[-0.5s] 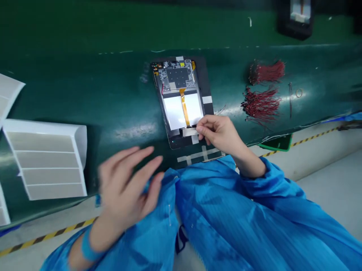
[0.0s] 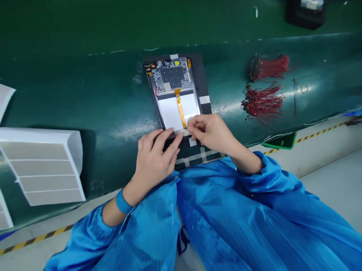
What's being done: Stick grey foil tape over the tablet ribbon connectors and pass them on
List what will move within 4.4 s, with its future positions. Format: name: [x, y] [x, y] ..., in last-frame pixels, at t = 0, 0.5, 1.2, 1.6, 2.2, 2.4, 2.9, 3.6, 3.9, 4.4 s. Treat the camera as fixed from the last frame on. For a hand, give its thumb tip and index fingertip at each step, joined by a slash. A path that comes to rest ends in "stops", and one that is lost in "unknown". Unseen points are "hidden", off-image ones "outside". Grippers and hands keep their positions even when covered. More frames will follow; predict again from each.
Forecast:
left hand: [174, 151]/[184, 135] [173, 148]/[181, 132] [174, 147]/[181, 132] [179, 150]/[184, 134] [144, 68]/[146, 70] [147, 66]/[147, 73] [144, 71]/[145, 72] [74, 88]/[75, 84] [82, 88]/[80, 87] [78, 90]/[76, 80]
right hand: [189, 130]/[190, 134] [190, 130]/[191, 134] [195, 138]/[187, 131] [195, 143]/[186, 135] [202, 138]/[196, 133] [202, 139]/[196, 134] [202, 138]/[199, 132] [203, 138]/[199, 132] [202, 139]/[197, 132] [206, 137]/[203, 131]

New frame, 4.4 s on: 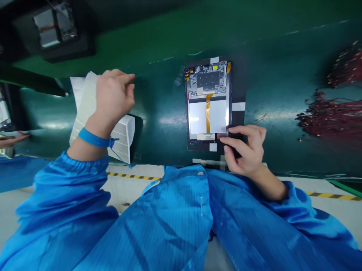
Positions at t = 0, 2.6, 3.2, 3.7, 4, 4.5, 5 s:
open tablet on black foam pad: [55, 25] [128, 73] [218, 123] stops
thin red and black wire: hidden hidden [308, 136] [285, 131] [293, 129] [298, 123] [225, 154]
left hand: [138, 88]/[138, 80] [120, 101]/[109, 97] [219, 183]/[219, 173] [275, 143]/[278, 138] [285, 130]/[286, 131] [287, 126]/[285, 128] [219, 152]/[220, 146]
right hand: [228, 147]/[223, 140] [354, 89]/[332, 88] [308, 137]/[301, 136] [296, 132]/[287, 135] [304, 130]/[290, 133] [303, 130]/[295, 122] [239, 156]/[237, 156]

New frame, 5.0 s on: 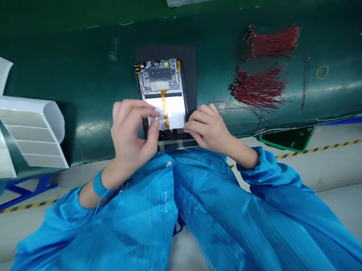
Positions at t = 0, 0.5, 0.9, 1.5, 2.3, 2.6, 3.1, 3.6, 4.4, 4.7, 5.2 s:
sheet of grey foil tape strips: [33, 133] [33, 133] [33, 133] [33, 133] [33, 133] [37, 136] [30, 173] [51, 160] [68, 152] [72, 150] [87, 144]
grey foil tape strip: hidden hidden hidden hidden hidden hidden [36, 149] [50, 139] [62, 135] [61, 134] [77, 116]
thin red and black wire: [173, 126] [173, 135] [173, 135] [173, 134] hidden hidden hidden hidden hidden hidden hidden
left hand: [163, 123]/[163, 116] [166, 149]/[169, 142] [168, 144]/[175, 138] [163, 144]/[173, 137] [108, 124]/[92, 110] [6, 110]/outside [19, 160]/outside [24, 137]/[38, 143] [38, 130]/[44, 137] [42, 128]/[49, 138] [41, 115]/[53, 119]
right hand: [186, 127]/[187, 130] [178, 136]/[180, 139] [178, 136]/[180, 137] [178, 133]/[181, 135] [189, 130]/[184, 130] [137, 138]/[132, 137] [44, 142]/[53, 140] [79, 126]/[81, 131] [78, 122]/[79, 127] [76, 120]/[79, 125] [49, 114]/[68, 117]

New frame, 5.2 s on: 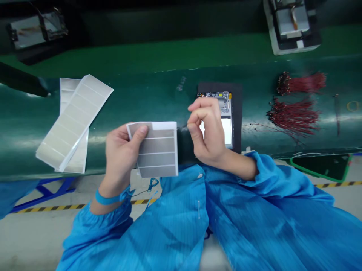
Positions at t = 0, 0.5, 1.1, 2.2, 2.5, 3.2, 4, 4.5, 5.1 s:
sheet of grey foil tape strips: [156, 149] [144, 128] stops
grey foil tape strip: [200, 126] [223, 129] [215, 146] [213, 147] [212, 146] [214, 145] [214, 145] [214, 143] [215, 142]
right hand: [190, 124]/[187, 127] [229, 126]/[233, 129] [221, 144]/[221, 147] [220, 145]/[218, 149] [219, 145]/[217, 148] [222, 153]/[219, 143] [226, 153]/[221, 145] [228, 152]/[220, 145] [229, 142]/[227, 134]

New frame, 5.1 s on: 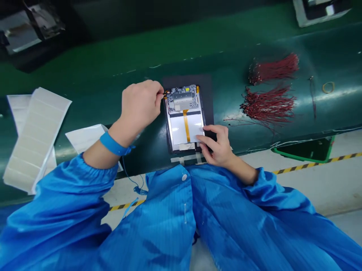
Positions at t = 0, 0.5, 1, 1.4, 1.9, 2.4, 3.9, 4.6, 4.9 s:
open tablet on black foam pad: [31, 27] [31, 27] [31, 27] [31, 27] [31, 27] [31, 27] [31, 27] outside [131, 46]
left hand: [161, 95]/[163, 93] [168, 94]/[165, 95] [164, 91]/[159, 93] [98, 91]/[91, 92] [114, 99]/[110, 97] [123, 111]/[124, 108] unknown
right hand: [202, 144]/[197, 138] [203, 145]/[198, 139] [204, 144]/[199, 138] [203, 145]/[199, 138] [203, 144]/[199, 138] [216, 137]/[213, 126] [226, 74]/[224, 58] [291, 50]/[285, 38] [252, 108]/[247, 109]

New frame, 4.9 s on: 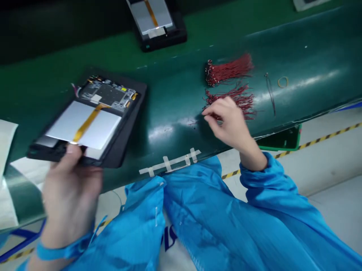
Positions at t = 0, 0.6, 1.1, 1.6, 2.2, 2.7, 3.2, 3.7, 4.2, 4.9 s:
open tablet on black foam pad: [45, 62] [136, 130] stops
sheet of grey foil tape strips: [31, 172] [31, 172] [31, 172] [31, 172] [31, 172] [31, 172] [31, 172] [29, 198] [2, 231] [33, 220]
thin red and black wire: [204, 114] [157, 153] [145, 158] [150, 158] [153, 157] hidden hidden hidden hidden hidden
right hand: [206, 114]/[203, 115] [161, 145]/[162, 147] [160, 153]/[161, 155] [157, 159]/[162, 160] [159, 159]/[162, 160] [160, 155]/[162, 155] [160, 151]/[161, 148] [44, 184]/[32, 178] [1, 191]/[14, 190] [35, 189]/[31, 189]

